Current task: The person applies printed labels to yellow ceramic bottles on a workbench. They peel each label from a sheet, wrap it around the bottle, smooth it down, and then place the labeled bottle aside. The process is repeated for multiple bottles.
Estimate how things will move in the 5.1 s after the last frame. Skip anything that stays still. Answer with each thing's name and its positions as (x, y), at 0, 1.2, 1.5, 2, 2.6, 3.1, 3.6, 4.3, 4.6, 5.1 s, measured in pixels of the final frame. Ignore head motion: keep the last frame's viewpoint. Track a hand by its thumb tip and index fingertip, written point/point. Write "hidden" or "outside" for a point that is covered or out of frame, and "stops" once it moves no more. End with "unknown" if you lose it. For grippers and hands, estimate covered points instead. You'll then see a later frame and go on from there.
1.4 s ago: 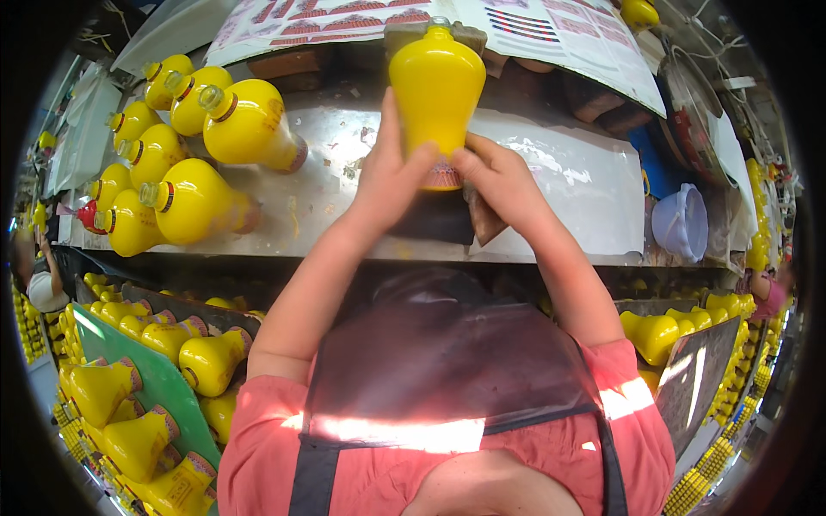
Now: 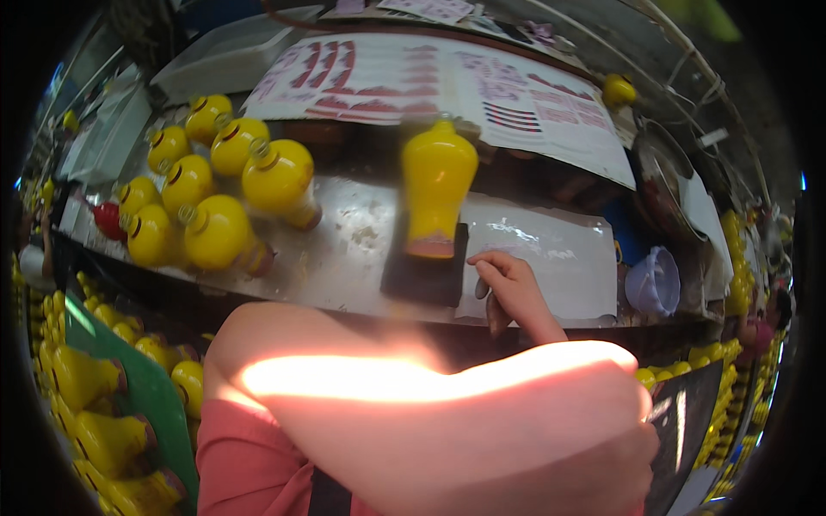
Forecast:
brown flat scraper: (496, 313) (465, 279) (466, 230) (458, 213) (453, 233) (456, 215) (569, 230) (564, 188) (571, 212) (585, 207)
label with red calligraphy: hidden hidden hidden hidden hidden hidden (558, 113) (560, 125) (569, 137) (570, 151)
left hand: (545, 470)/(595, 442) (436, 183)/(403, 136) (438, 185)/(407, 146) (443, 187)/(404, 142) (445, 184)/(417, 152) (425, 181)/(419, 160) (426, 207)/(388, 154) (427, 218)/(391, 158) (428, 218)/(394, 156) (428, 187)/(404, 148)
right hand: (479, 262)/(469, 267) (446, 231)/(466, 193) (462, 237)/(467, 213) (462, 237)/(452, 218) (455, 248)/(450, 225) (462, 221)/(471, 197) (573, 184)/(564, 191) (565, 142)/(566, 144) (566, 171)/(571, 152) (576, 157)/(575, 159)

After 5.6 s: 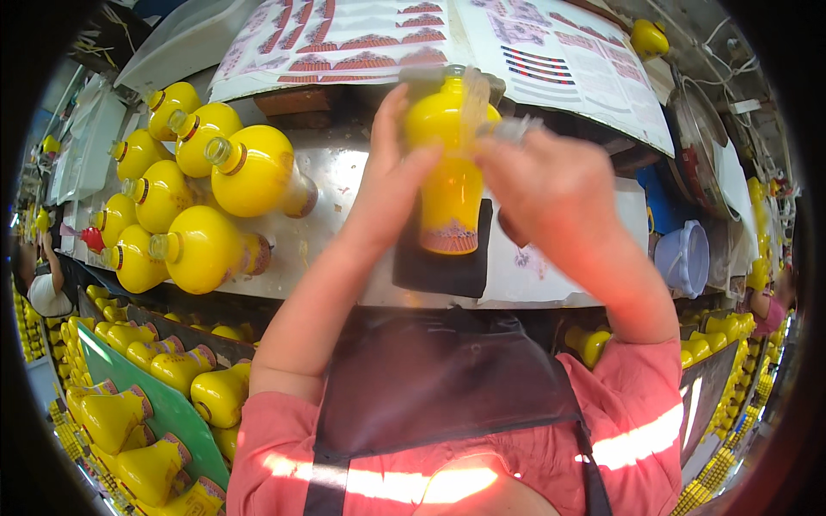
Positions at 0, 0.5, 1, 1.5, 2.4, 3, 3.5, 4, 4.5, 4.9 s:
brown flat scraper: (512, 230) (509, 214) (505, 202) (501, 215) (514, 249) (492, 256) (498, 219) (494, 217) (495, 219) (503, 225)
label with red calligraphy: (474, 114) (466, 157) (464, 153) (458, 142) (461, 152) (461, 152) (463, 155) (459, 153) (462, 162) (462, 165)
left hand: (440, 143)/(400, 89) (458, 138)/(427, 86) (473, 177)/(441, 102) (466, 170)/(439, 100) (427, 183)/(395, 123) (442, 194)/(399, 123) (444, 105)/(438, 88) (434, 99)/(444, 94) (456, 142)/(449, 94) (462, 142)/(448, 91)
right hand: (482, 175)/(484, 149) (473, 243)/(451, 218) (475, 132)/(458, 96) (476, 154)/(468, 105) (482, 183)/(502, 124) (468, 188)/(507, 125) (469, 138)/(488, 99) (467, 130)/(480, 98) (474, 149)/(466, 102) (474, 151)/(461, 99)

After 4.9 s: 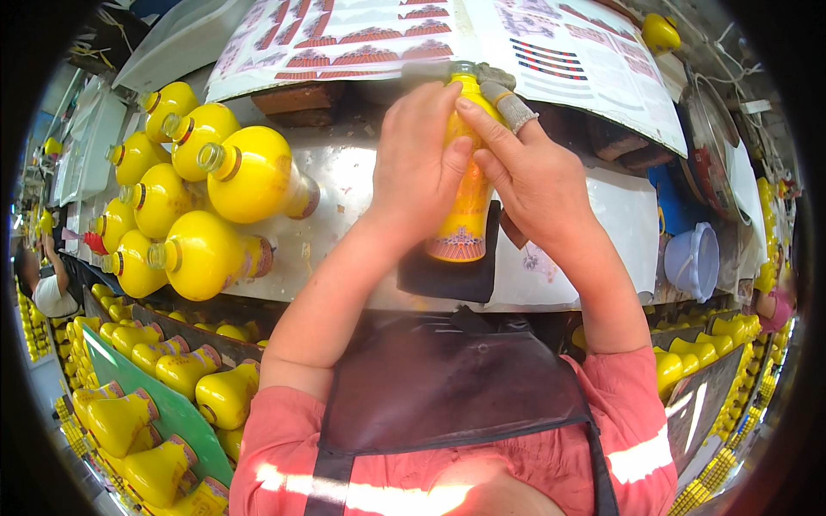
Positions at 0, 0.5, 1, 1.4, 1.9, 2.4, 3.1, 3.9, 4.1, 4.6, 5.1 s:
brown flat scraper: (512, 230) (529, 208) (509, 256) (498, 258) (503, 260) (543, 159) (489, 219) (529, 213) (490, 193) (530, 133) (496, 221)
label with red calligraphy: (470, 168) (472, 151) (469, 152) stops
left hand: (470, 142)/(455, 87) (448, 137)/(419, 81) (443, 180)/(410, 113) (460, 179)/(451, 109) (456, 186)/(431, 103) (469, 199)/(416, 104) (434, 184)/(407, 119) (432, 192)/(401, 129) (440, 205)/(403, 133) (456, 111)/(440, 90) (455, 99)/(448, 89)
right hand: (482, 151)/(468, 96) (500, 123)/(486, 98) (484, 178)/(512, 121) (477, 182)/(513, 121) (479, 185)/(509, 125) (575, 113)/(551, 116) (502, 224)/(492, 204) (515, 179)/(499, 157) (488, 193)/(496, 163) (540, 103)/(533, 94) (474, 152)/(478, 97)

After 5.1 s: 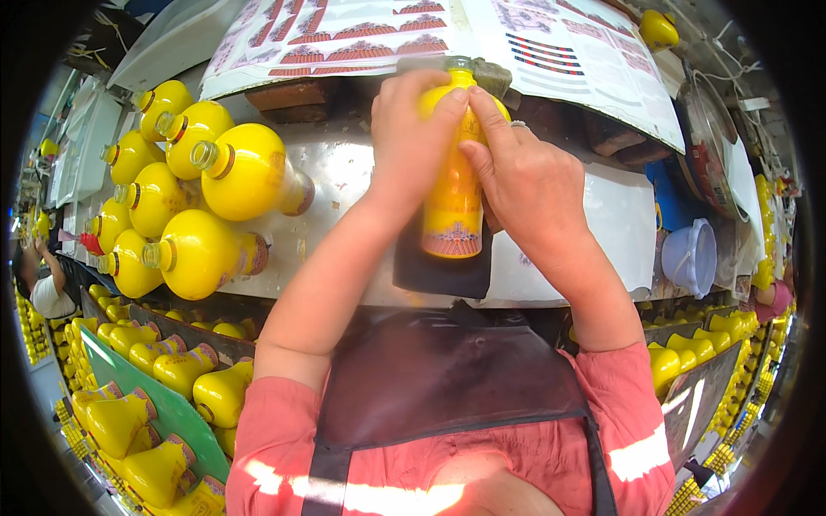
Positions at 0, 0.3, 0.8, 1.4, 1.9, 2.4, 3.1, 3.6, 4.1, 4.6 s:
brown flat scraper: (492, 217) (494, 219) (500, 223) (501, 222) (509, 123) (437, 231) (437, 246) (513, 181) (501, 107) (474, 97)
left hand: (450, 94)/(443, 84) (447, 89)/(442, 81) (450, 116)/(440, 88) (436, 91)/(436, 83) (452, 92)/(448, 89) (422, 89)/(450, 84) (436, 94)/(440, 80) (415, 94)/(433, 83) (440, 111)/(434, 85) (482, 142)/(434, 76)
right hand: (469, 147)/(473, 92) (470, 145)/(480, 90) (467, 153)/(477, 91) (470, 158)/(480, 92) (506, 113)/(505, 89) (456, 230)/(435, 226) (462, 243)/(453, 240) (510, 197)/(523, 183) (510, 105)/(518, 79) (473, 79)/(464, 55)

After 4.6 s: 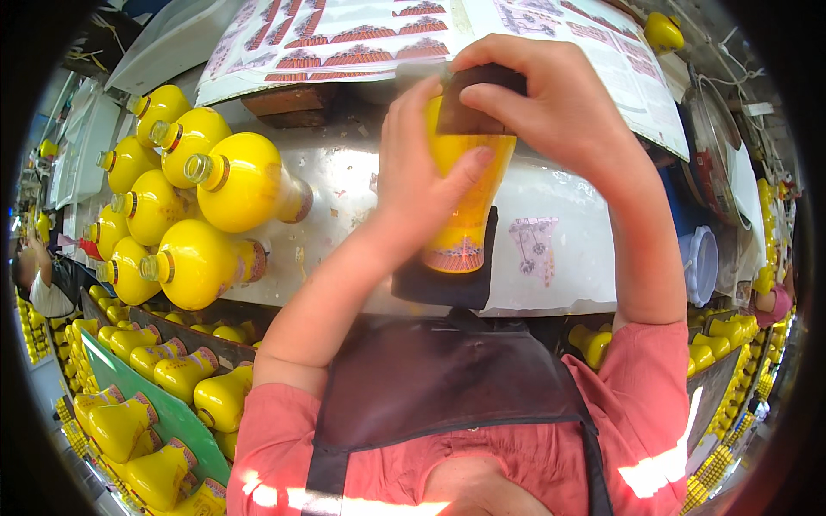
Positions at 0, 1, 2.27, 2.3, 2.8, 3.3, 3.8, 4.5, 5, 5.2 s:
brown flat scraper: (475, 106) (506, 79) (531, 148) (537, 137) (481, 99) (507, 96) (503, 184) (475, 233) (439, 254) (457, 243)
label with red calligraphy: (465, 157) (466, 163) (462, 150) (463, 149) (471, 155) (465, 154) (459, 154) (464, 150) (491, 154) hidden
left hand: (483, 152)/(434, 82) (453, 97)/(447, 85) (478, 160)/(435, 90) (480, 161)/(437, 90) (488, 172)/(439, 86) (474, 192)/(398, 115) (436, 202)/(401, 136) (454, 253)/(430, 151) (457, 244)/(421, 165) (456, 245)/(436, 166)
right hand: (475, 87)/(465, 61) (507, 74)/(507, 50) (537, 145)/(551, 124) (542, 132)/(557, 111) (489, 84)/(485, 67) (512, 108)/(513, 80) (509, 187)/(517, 175) (480, 229)/(474, 227) (468, 246)/(458, 243) (482, 243)/(473, 231)

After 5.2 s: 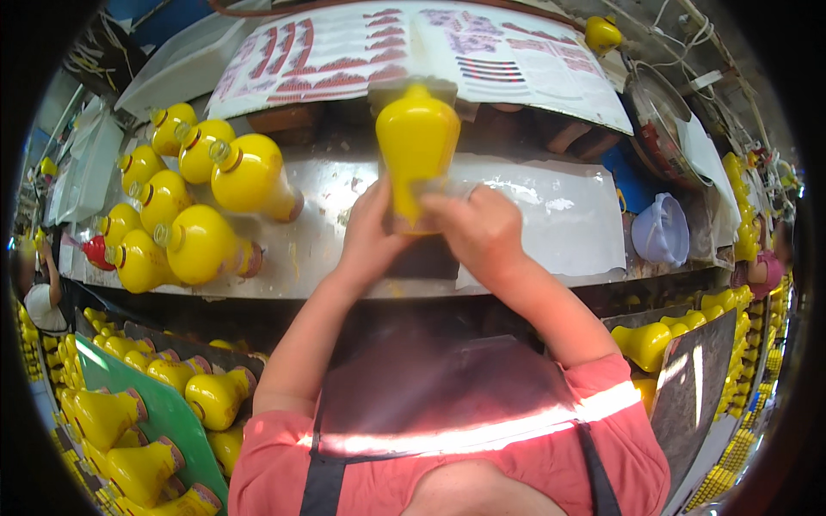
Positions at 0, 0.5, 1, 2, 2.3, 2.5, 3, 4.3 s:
brown flat scraper: (426, 217) (485, 211) (553, 132) (528, 243) (519, 272) (520, 275) (523, 274) (551, 274)
purple floral label: (498, 232) (498, 232) (498, 232) (498, 232) (496, 228) (493, 228) (504, 223) (503, 204)
left hand: (428, 229)/(405, 164) (414, 189)/(364, 128) (417, 188)/(382, 140) (420, 181)/(392, 146) (418, 178)/(389, 144) (418, 175)/(390, 139) (492, 258)/(510, 235) (474, 194)/(471, 186)
right hand: (447, 217)/(437, 204) (478, 173)/(468, 182) (544, 82)/(541, 84) (560, 273)/(546, 230) (509, 229)/(508, 207) (506, 231)/(507, 213) (516, 231)/(517, 217) (523, 208)/(511, 206)

